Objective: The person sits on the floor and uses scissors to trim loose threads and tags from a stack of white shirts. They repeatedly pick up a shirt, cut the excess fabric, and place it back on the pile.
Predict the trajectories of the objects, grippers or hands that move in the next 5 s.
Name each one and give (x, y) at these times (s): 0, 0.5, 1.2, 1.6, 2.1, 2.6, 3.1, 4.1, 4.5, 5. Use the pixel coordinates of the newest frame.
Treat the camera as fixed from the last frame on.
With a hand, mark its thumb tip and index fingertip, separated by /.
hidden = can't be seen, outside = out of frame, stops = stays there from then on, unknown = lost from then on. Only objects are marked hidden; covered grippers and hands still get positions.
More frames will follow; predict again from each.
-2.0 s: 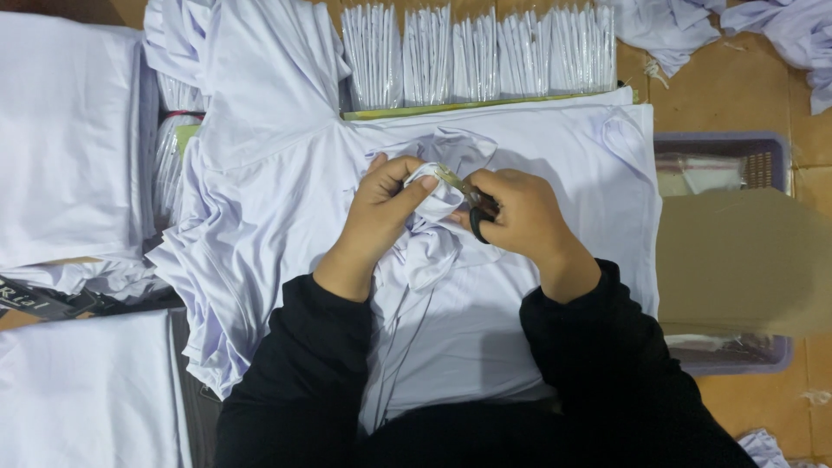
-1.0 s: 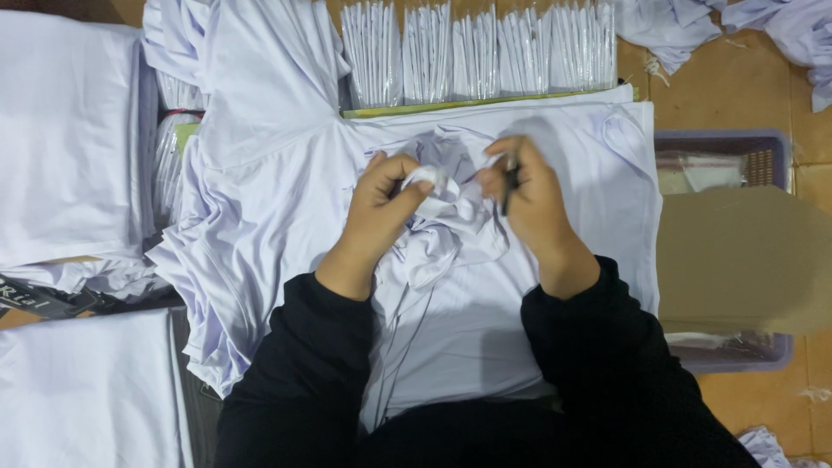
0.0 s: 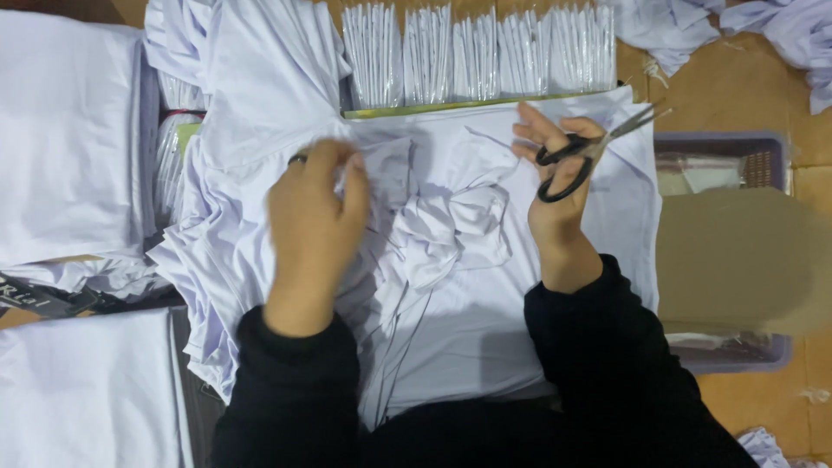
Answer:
bunch of white shirts: (426, 242) (431, 240) (424, 233) (421, 234) (413, 238) (412, 238) (412, 238) (400, 227) (418, 241) (449, 243)
left hand: (359, 162)/(355, 159) (417, 196)/(415, 142) (397, 180)/(400, 146) (406, 184)/(396, 135) (353, 187)/(364, 179) (361, 182)/(356, 193) (358, 171)/(360, 174) (374, 148)/(383, 141) (332, 158)/(319, 125) (465, 289)/(444, 186)
right hand: (585, 164)/(566, 123) (569, 166)/(552, 131) (580, 162)/(554, 130) (576, 166)/(554, 132) (579, 170)/(555, 136) (579, 171)/(553, 135) (578, 170)/(548, 136) (582, 163)/(550, 130) stops

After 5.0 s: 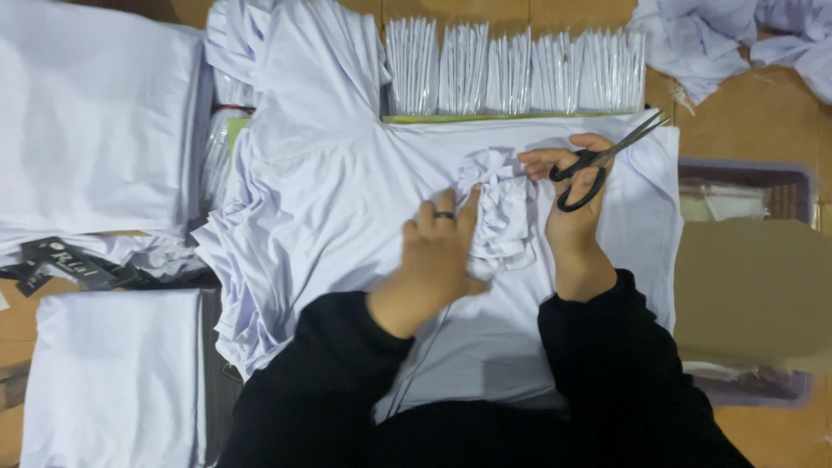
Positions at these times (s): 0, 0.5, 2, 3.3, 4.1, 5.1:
black-handled scissors: (601, 160) (551, 140) (562, 151) (339, 307) (350, 283) (317, 325)
bunch of white shirts: (474, 241) (415, 259) (336, 346) (292, 316) (279, 327) (246, 335)
left hand: (485, 289)/(472, 188) (474, 245)/(460, 200) (290, 343)/(271, 320) (293, 329)/(274, 316) (273, 319)/(259, 318) (239, 334)/(248, 333)
right hand: (604, 170)/(579, 138) (509, 139)/(501, 131) (548, 142)/(546, 135) (315, 346)/(322, 305) (332, 296)/(342, 264) (332, 341)/(308, 319)

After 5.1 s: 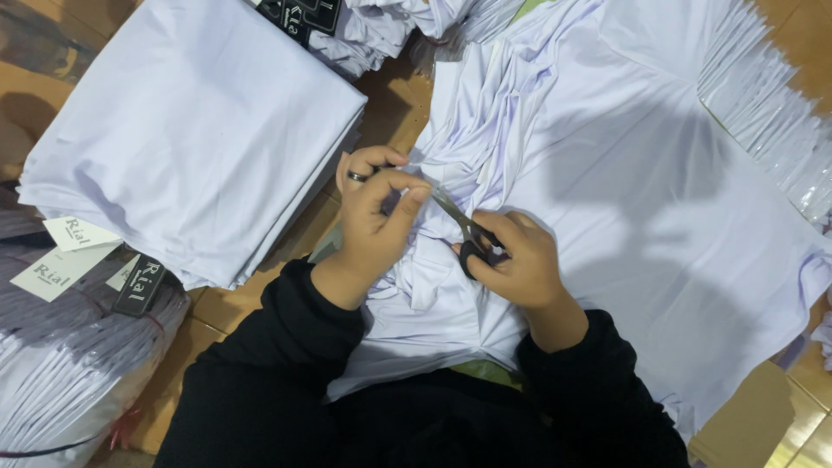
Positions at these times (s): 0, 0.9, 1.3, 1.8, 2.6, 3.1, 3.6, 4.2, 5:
black-handled scissors: (465, 227) (534, 212) (530, 213) (507, 225) (465, 233) (462, 232) (464, 232) (525, 200) (603, 201)
bunch of white shirts: (491, 202) (496, 213) (493, 214) (488, 214) (493, 204) (497, 206) (500, 205) (522, 207) (507, 219)
left hand: (426, 188)/(423, 192) (436, 184)/(436, 184) (427, 183)/(422, 187) (430, 191)/(431, 191) (426, 194)/(424, 195) (429, 198)/(427, 202) (432, 203)/(430, 207) (488, 216)/(498, 201) (398, 154)/(396, 139)
right hand: (463, 251)/(468, 217) (512, 216)/(519, 193) (506, 221)/(514, 196) (479, 234)/(493, 206) (459, 251)/(461, 216) (460, 247)/(459, 215) (463, 247)/(461, 212) (489, 201)/(521, 192) (617, 208)/(587, 181)

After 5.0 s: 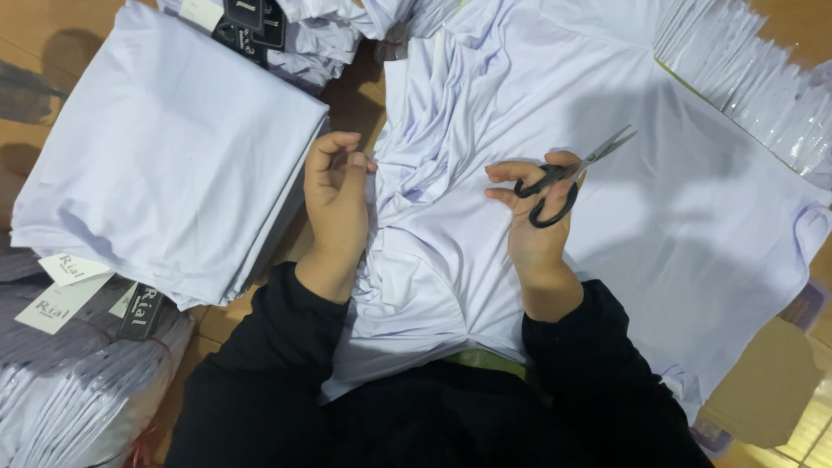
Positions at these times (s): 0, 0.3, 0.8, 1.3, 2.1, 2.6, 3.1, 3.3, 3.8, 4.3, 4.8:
black-handled scissors: (568, 177) (570, 175) (562, 175) (561, 176) (435, 224) (426, 226) (479, 205) (476, 206) (467, 209) (434, 226) (486, 206)
bunch of white shirts: (474, 205) (470, 207) (466, 207) (465, 208) (454, 191) (456, 194) (453, 204) (454, 204) (448, 205) (455, 193) (453, 204)
left hand: (359, 154)/(354, 140) (391, 218)/(379, 207) (391, 206)/(397, 178) (385, 196)/(391, 181) (369, 186)/(375, 186) (377, 204)/(378, 203) (400, 198)/(400, 198) (388, 186)/(388, 180) (385, 186)/(384, 184) (372, 183)/(373, 187) (380, 190)/(385, 187)
right hand: (580, 182)/(552, 159) (585, 180)/(558, 156) (575, 180)/(548, 156) (571, 182)/(547, 158) (432, 239)/(425, 202) (429, 240)/(410, 205) (450, 213)/(460, 184) (449, 213)/(458, 185) (443, 220)/(450, 190) (431, 244)/(423, 207) (459, 212)/(467, 184)

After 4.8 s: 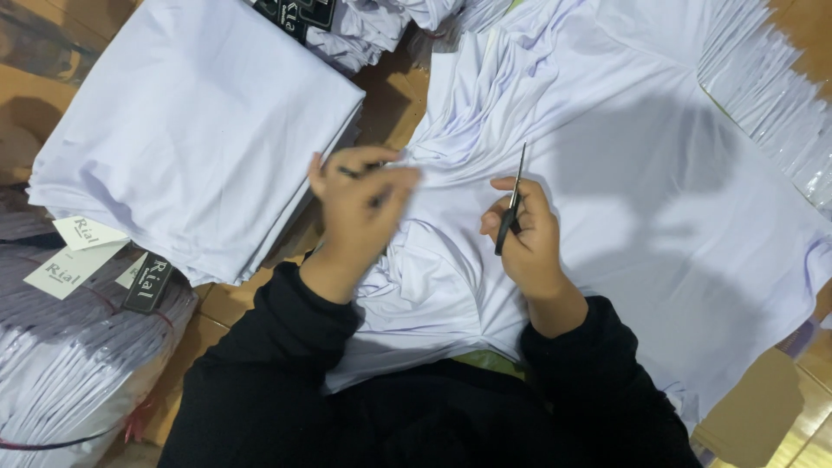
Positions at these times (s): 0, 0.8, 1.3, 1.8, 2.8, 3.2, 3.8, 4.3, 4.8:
black-handled scissors: (512, 208) (517, 229) (521, 212) (483, 228) (455, 222) (485, 219) (517, 257) (516, 214) (511, 218)
bunch of white shirts: (481, 203) (467, 199) (481, 191) (478, 184) (480, 189) (464, 195) (474, 201) (469, 194) (468, 191)
left hand: (409, 181)/(414, 179) (399, 193)/(416, 182) (430, 173)/(429, 159) (414, 162)/(415, 163) (419, 178)/(423, 182) (371, 159)/(381, 161) (439, 221)/(459, 215) (418, 199)/(419, 181) (396, 183)/(400, 184)
right hand: (484, 211)/(495, 183) (493, 257)/(462, 216) (498, 230)/(493, 190) (459, 236)/(476, 198) (453, 239)/(444, 193) (460, 225)/(471, 181) (481, 273)/(493, 225) (488, 227)/(492, 190) (475, 226)/(473, 195)

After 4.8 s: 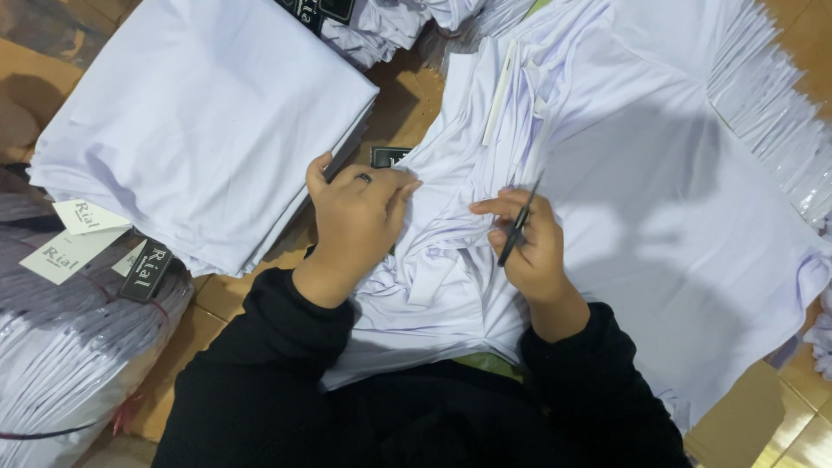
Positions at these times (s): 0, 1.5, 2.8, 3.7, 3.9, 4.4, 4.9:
black-handled scissors: (520, 224) (561, 245) (491, 215) stops
bunch of white shirts: (478, 195) (481, 206) (472, 208) stops
left hand: (407, 183)/(411, 185) (427, 198)/(419, 197) (422, 186)/(426, 181) (423, 191)/(430, 186) (420, 180)/(424, 178) (400, 173)/(402, 185) (426, 179)/(422, 182)
right hand: (485, 230)/(483, 199) (525, 271)/(546, 207) (471, 222)/(485, 183) stops

